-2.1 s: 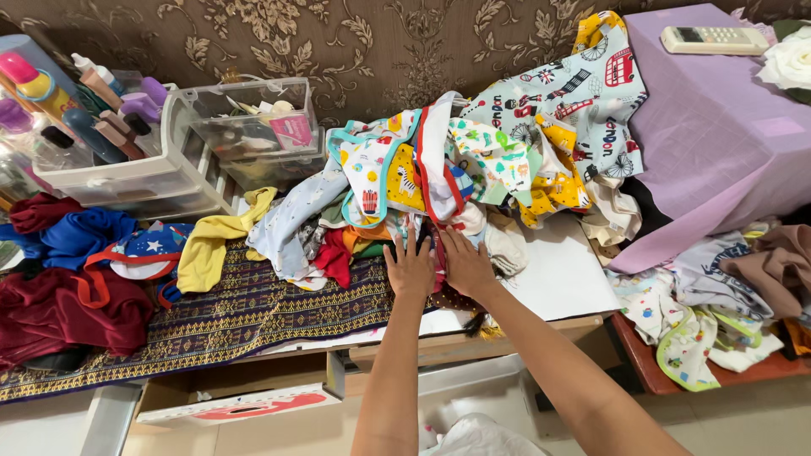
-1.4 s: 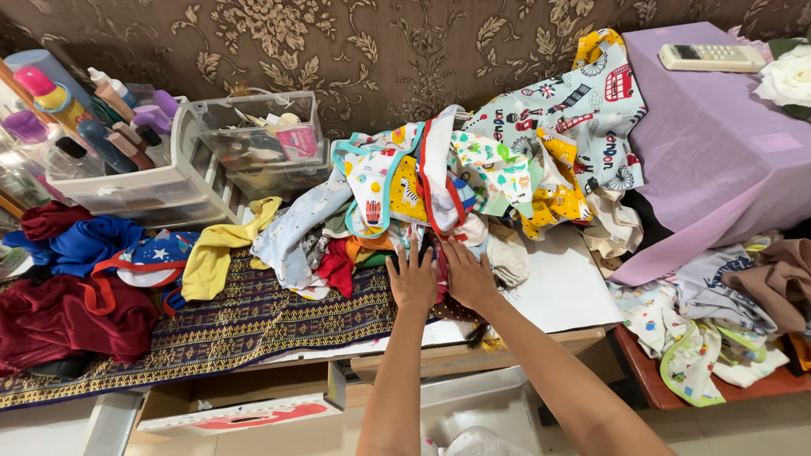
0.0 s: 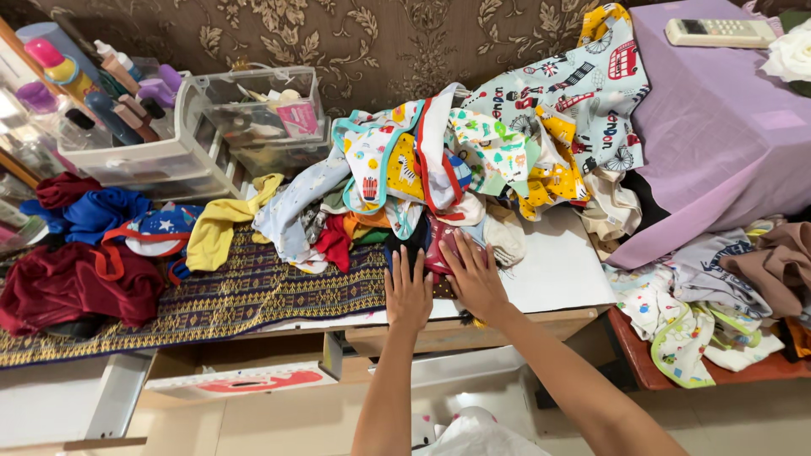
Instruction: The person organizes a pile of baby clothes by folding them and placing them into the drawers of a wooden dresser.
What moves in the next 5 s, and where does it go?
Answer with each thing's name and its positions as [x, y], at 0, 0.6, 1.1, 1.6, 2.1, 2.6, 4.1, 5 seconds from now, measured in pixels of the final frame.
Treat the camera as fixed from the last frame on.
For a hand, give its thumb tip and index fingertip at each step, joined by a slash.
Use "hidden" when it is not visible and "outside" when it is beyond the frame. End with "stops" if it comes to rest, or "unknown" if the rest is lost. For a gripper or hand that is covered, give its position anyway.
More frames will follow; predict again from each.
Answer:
wooden-front white drawer: [471, 334] [471, 334] [474, 335] [480, 353] [488, 384] [483, 391] stops
left hand: [430, 275]/[420, 249] [441, 316]/[427, 291] [448, 336]/[439, 319] [464, 348]/[439, 324] [454, 366]/[435, 344] [443, 339]/[433, 316] [449, 398]/[441, 368] [458, 373]/[430, 334]
right hand: [449, 276]/[443, 243] [460, 311]/[454, 300] [463, 328]/[468, 320] [464, 349]/[472, 342] [481, 402]/[483, 402] [467, 358]/[478, 366] [489, 397]/[472, 372] [475, 367]/[472, 331]

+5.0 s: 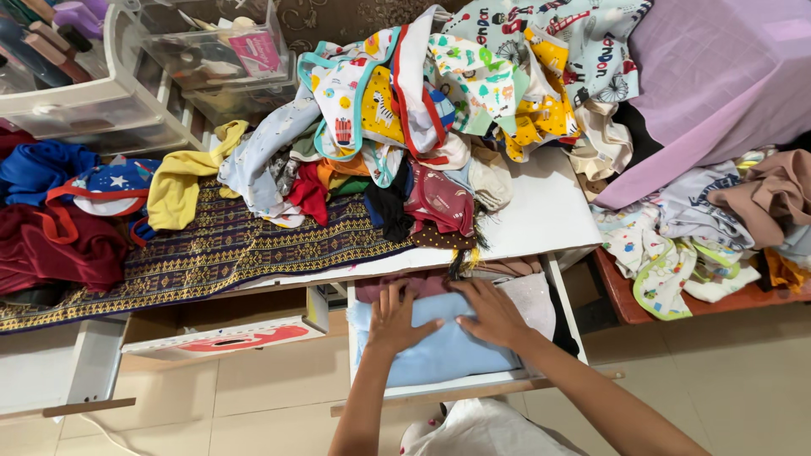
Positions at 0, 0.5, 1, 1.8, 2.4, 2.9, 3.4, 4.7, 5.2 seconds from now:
dusty pink cloth: [504, 269] [504, 269] [504, 269] [504, 269] [506, 282] [509, 281] [498, 284] [510, 279] [537, 259]
brown polka-dot cloth: [444, 238] [444, 238] [444, 238] [444, 238] [444, 238] [444, 238] [448, 228] [452, 204] [452, 204]
left hand: [440, 326]/[412, 288] [414, 294]/[404, 276] [428, 301]/[434, 286] [467, 296]/[457, 289] [484, 289]/[482, 284] [480, 286]/[460, 292] [457, 228]/[474, 208] [490, 259]/[505, 253] [500, 291]/[495, 259]
right hand: [458, 320]/[455, 284] [440, 294]/[435, 277] [481, 301]/[482, 282] [504, 289]/[504, 265] [524, 311]/[510, 284] [522, 300]/[522, 270] [500, 240]/[492, 215] [525, 291]/[524, 282] [582, 246]/[578, 242]

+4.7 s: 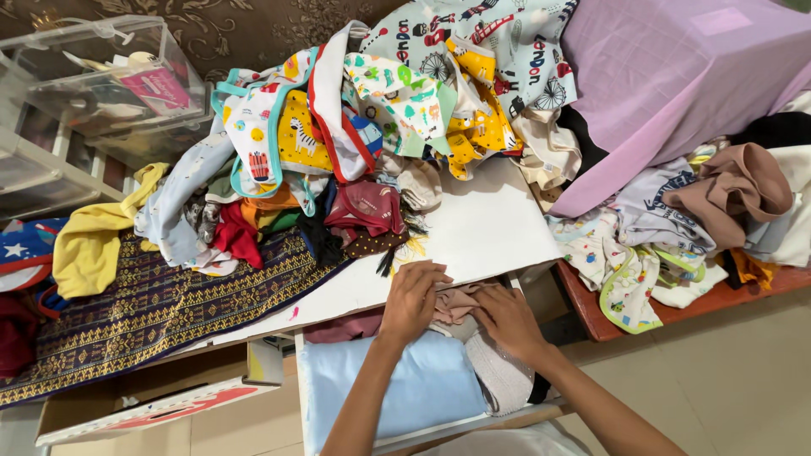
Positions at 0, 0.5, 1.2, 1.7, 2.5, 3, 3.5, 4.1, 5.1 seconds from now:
dusty pink cloth: [456, 304] [477, 283] [507, 226] [502, 195] [470, 249] [469, 248] [472, 235] stops
gray and cream striped scarf: [456, 329] [456, 329] [456, 329] [456, 329] [456, 329] [456, 329] [456, 329] [456, 329] [480, 304]
left hand: [431, 287]/[445, 279] [444, 322]/[438, 285] [456, 239]/[458, 243] [456, 222]/[472, 206] [422, 221]/[433, 210] [432, 265]/[423, 221] [433, 263]/[419, 229] [444, 285]/[455, 268] [466, 331]/[465, 308]
right hand: [475, 313]/[474, 302] [524, 261]/[521, 255] [543, 183]/[526, 180] [561, 172]/[531, 172] [488, 287]/[476, 274] [486, 256]/[497, 211] [563, 192]/[575, 187] [549, 209]/[549, 186] [501, 296]/[510, 298]

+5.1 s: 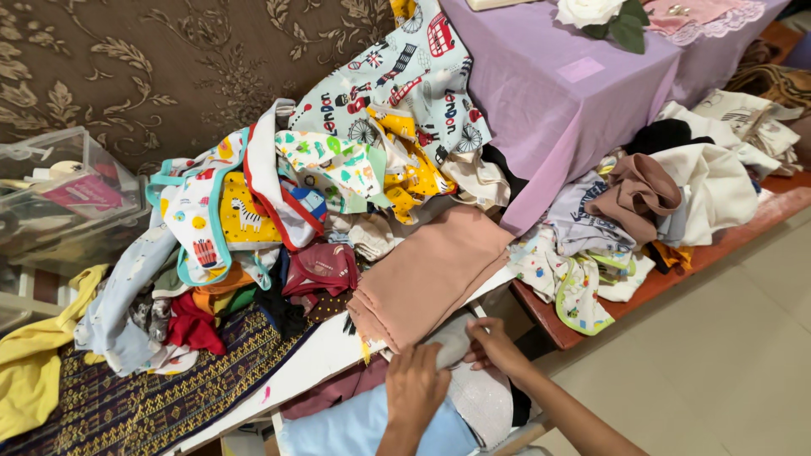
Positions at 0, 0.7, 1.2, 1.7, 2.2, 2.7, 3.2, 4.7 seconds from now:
gray and cream striped scarf: [450, 342] [490, 362] [443, 354] [447, 278] [421, 270] stops
left hand: [443, 371]/[438, 348] [425, 365]/[425, 350] [444, 351]/[459, 342] [384, 288]/[381, 276] [381, 325]/[341, 312] [418, 401]/[399, 368] [419, 414]/[403, 387] [348, 387]/[338, 375]
right hand: [470, 328]/[480, 326] [534, 348]/[552, 319] [472, 377]/[477, 326] [521, 270]/[502, 256] [489, 238]/[487, 233] [438, 381]/[433, 357] [446, 413]/[437, 386] [387, 366]/[388, 350]

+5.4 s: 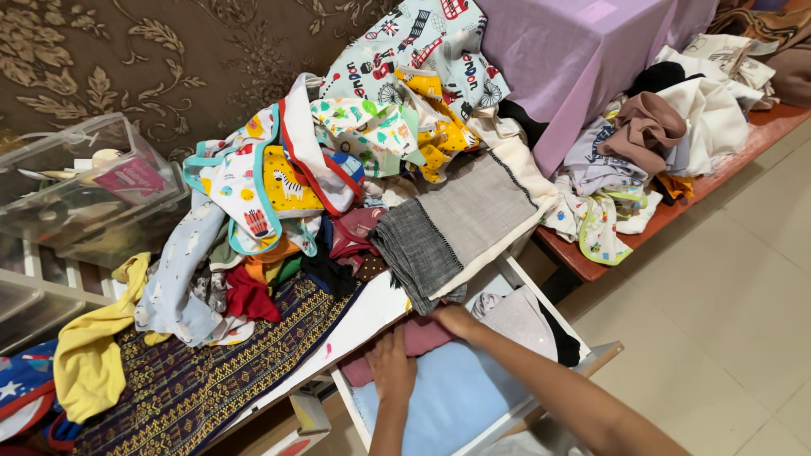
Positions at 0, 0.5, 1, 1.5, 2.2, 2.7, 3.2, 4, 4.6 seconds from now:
light blue folded cloth: [446, 393] [446, 393] [446, 393] [447, 397] [427, 371] [410, 358] [398, 352] [386, 324] [386, 324]
plain mauve folded cloth: [405, 345] [402, 340] [389, 347] [374, 339] [374, 339] hidden hidden hidden hidden
pale sparkly cap with black trim: [526, 324] [526, 324] [526, 324] [526, 324] [526, 324] [526, 324] [526, 324] [526, 324] [502, 304]
left hand: [407, 361]/[398, 324] [391, 371]/[397, 325] [416, 355]/[411, 331] [431, 375]/[427, 342] [397, 383]/[388, 358] [361, 363]/[348, 373] [379, 369]/[342, 364] [424, 359]/[387, 341] [455, 347]/[435, 310]
right hand: [430, 308]/[432, 304] [446, 301]/[450, 292] [430, 323]/[433, 316] [483, 375]/[468, 345] [461, 306]/[460, 305] [448, 302]/[450, 296] [445, 294]/[445, 293] [506, 340]/[491, 292] [517, 344]/[489, 303]

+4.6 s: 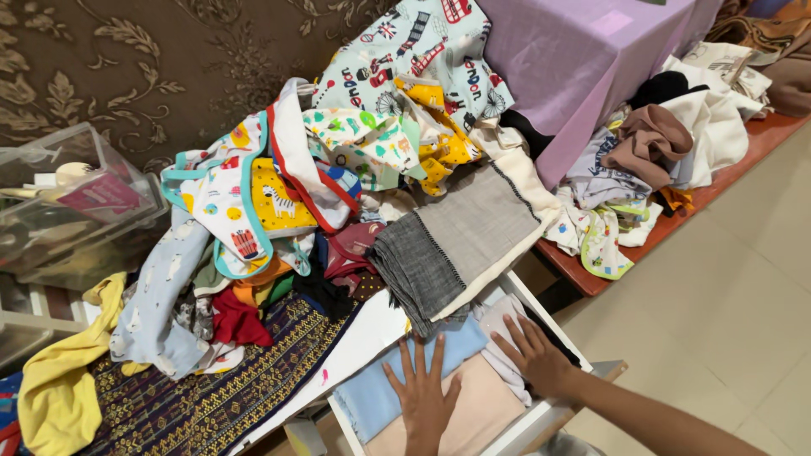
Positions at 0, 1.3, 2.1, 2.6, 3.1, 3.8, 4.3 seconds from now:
gray and cream striped scarf: [464, 238] [464, 238] [463, 238] [467, 262] [462, 310] [470, 387] [442, 406]
pale sparkly cap with black trim: [509, 332] [508, 301] [514, 324] stops
left hand: [458, 376]/[438, 337] [432, 392]/[436, 345] [436, 397]/[411, 350] [415, 305]/[441, 304] [457, 351]/[460, 338] [408, 432]/[406, 402] [396, 438]/[383, 417]
right hand: [521, 370]/[494, 329] [463, 351]/[461, 316] [476, 294]/[447, 270] [474, 313]/[458, 291] [552, 281]/[531, 283] [541, 342]/[510, 349] [500, 367]/[508, 349]

